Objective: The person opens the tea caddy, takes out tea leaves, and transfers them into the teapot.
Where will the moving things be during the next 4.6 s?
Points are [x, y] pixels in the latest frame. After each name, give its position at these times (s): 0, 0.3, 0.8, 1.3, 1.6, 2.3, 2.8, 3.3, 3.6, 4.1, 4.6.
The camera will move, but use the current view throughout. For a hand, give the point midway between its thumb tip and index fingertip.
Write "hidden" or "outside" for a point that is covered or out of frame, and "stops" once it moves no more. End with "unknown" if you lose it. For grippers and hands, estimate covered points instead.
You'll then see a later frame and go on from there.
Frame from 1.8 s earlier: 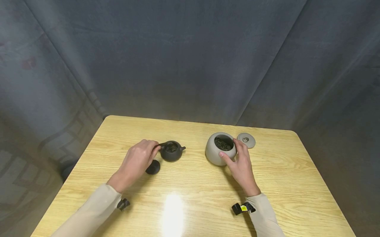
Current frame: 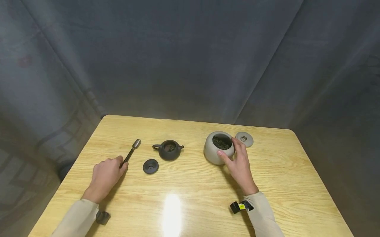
small black teapot lid: [151, 167] [151, 167] [151, 167] [151, 167] [151, 167] [151, 167] [151, 167] [152, 166] [152, 165] [160, 152] [169, 146]
left hand: [122, 168] [124, 169] [124, 171] [126, 169] [131, 167] [145, 165] [151, 166] [152, 167] [152, 166] [160, 154] [170, 146]

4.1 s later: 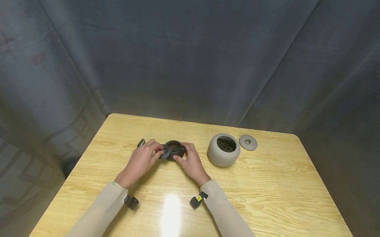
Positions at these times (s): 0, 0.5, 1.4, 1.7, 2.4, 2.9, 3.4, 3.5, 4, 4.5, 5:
small black teapot lid: [164, 152] [174, 146] stops
left hand: [164, 154] [174, 147] [175, 146] [177, 145] [189, 149] [205, 152] [219, 147] [221, 146] [229, 144] stops
right hand: [178, 150] [178, 151] [180, 151] [187, 154] [208, 169] [233, 172] [243, 166] [243, 165] [245, 157] [250, 149] [254, 142]

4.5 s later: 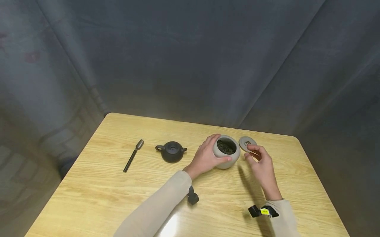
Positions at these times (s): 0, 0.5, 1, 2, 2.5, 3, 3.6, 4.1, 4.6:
gray tea caddy lid with ring pull: [248, 144] [248, 144] [247, 143] [246, 144] [247, 143] [247, 144] [249, 139] [235, 140] [226, 144]
right hand: [250, 151] [254, 144] [251, 147] [252, 149] [253, 146] [256, 144] [258, 136] [244, 136] [234, 141]

